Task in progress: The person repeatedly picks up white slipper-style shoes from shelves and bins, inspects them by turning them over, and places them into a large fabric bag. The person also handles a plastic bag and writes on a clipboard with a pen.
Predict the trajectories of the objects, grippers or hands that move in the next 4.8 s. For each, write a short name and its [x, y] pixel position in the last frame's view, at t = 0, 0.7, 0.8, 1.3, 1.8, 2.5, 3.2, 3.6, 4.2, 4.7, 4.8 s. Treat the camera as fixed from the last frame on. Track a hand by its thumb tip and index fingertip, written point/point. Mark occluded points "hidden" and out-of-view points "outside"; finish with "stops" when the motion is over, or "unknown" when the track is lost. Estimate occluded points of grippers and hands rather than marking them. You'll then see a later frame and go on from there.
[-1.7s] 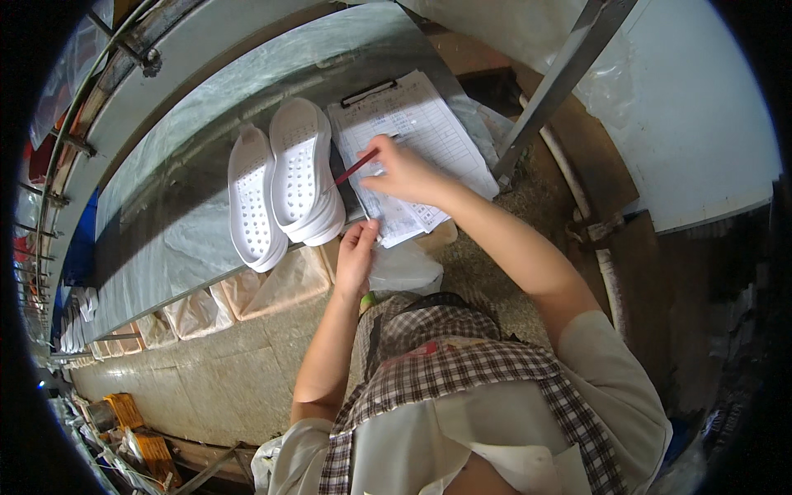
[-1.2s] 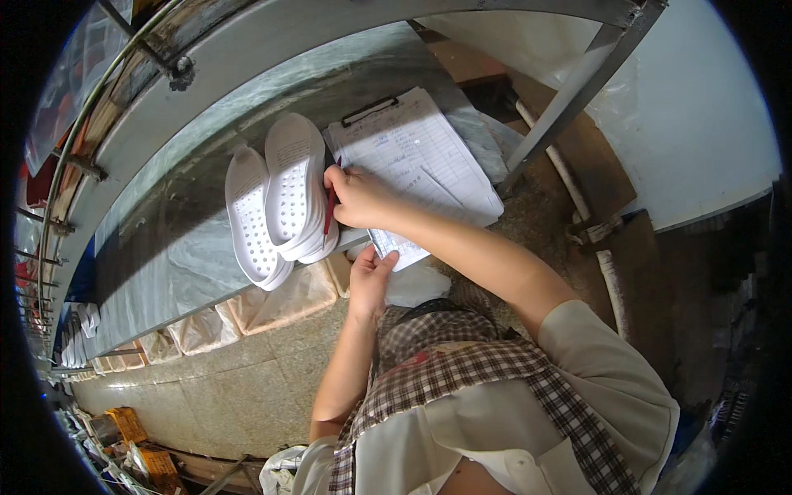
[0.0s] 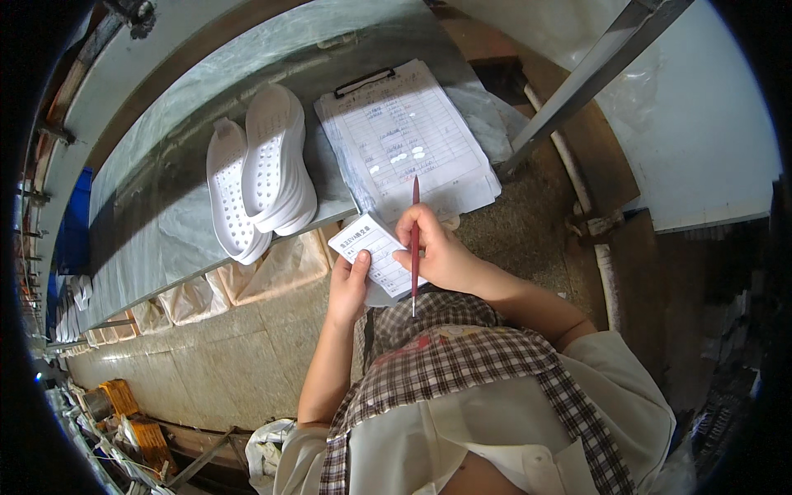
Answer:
red pen: [416, 245] [523, 210] [512, 210] [491, 209] [491, 210] [491, 209] [492, 163] [451, 277] [474, 170] stops
small printed notepad: [377, 254] [393, 266] [389, 263] [394, 250] [395, 249] [396, 250] [385, 279] [377, 267] [442, 160] [454, 148] [452, 146]
clear plastic bag with white soles: [381, 295] [378, 293] [377, 292] [375, 291] [385, 294] [391, 291] [420, 273] [412, 279] [398, 292] [388, 293] [384, 293]
left hand: [362, 249]/[366, 238] [381, 254]/[388, 251] [378, 252]/[385, 250] [385, 240]/[391, 238] [385, 240]/[390, 237] [386, 240]/[392, 236] [367, 273]/[373, 260] [356, 263]/[355, 242] [362, 290]/[358, 282] [354, 299]/[353, 294] [348, 302]/[349, 296]
right hand: [394, 258]/[404, 231] [484, 180]/[478, 180] [478, 183]/[476, 177] [468, 196]/[469, 175] [467, 197]/[469, 174] [468, 196]/[469, 175] [470, 164]/[465, 157] [406, 267]/[414, 245] [458, 155]/[467, 137] [469, 147]/[481, 130] [469, 141]/[482, 126]

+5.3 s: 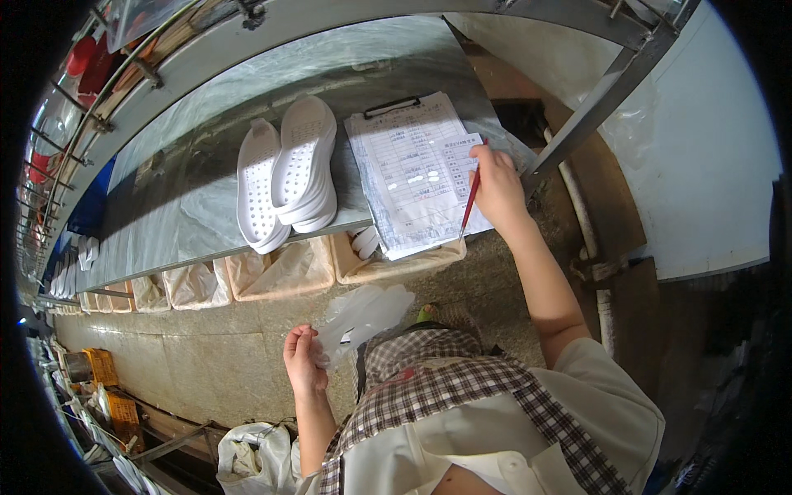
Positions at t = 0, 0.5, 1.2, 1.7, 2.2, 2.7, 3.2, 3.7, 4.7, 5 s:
red pen: [473, 192] [427, 192] [427, 192] hidden hidden hidden hidden hidden hidden hidden
clear plastic bag with white soles: [363, 318] [327, 352] [223, 413] [148, 395] [113, 390] [91, 366] [81, 365] [69, 347] [70, 328] [60, 323]
left hand: [306, 331]/[307, 328] [282, 362]/[283, 363] [177, 461]/[176, 442] [107, 434]/[105, 417] [88, 417]/[86, 404] [70, 386]/[70, 377] [67, 376]/[68, 375] [55, 349]/[55, 346] [50, 326]/[50, 323] [54, 324]/[55, 324]
right hand: [473, 174]/[476, 156] [373, 236]/[362, 224] [258, 389]/[260, 386] [187, 387]/[191, 386] [142, 382]/[146, 381] [114, 361]/[116, 361] [92, 355]/[94, 354] [82, 344]/[84, 343] [69, 324]/[71, 323] [64, 320]/[66, 320]

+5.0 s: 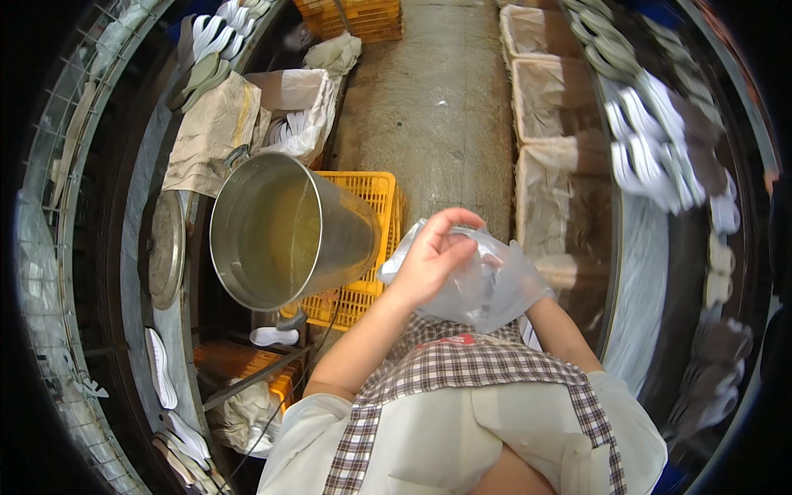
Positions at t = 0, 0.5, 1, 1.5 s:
clear plastic bag with white soles: [476, 278] [447, 110] [391, 103] [386, 73]
left hand: [474, 256]/[475, 227] [416, 113]/[406, 106] [329, 141]/[329, 151] [355, 120]/[352, 124]
right hand: [488, 265]/[490, 253] [452, 89]/[454, 82] [415, 62]/[409, 69] [395, 40]/[392, 49]

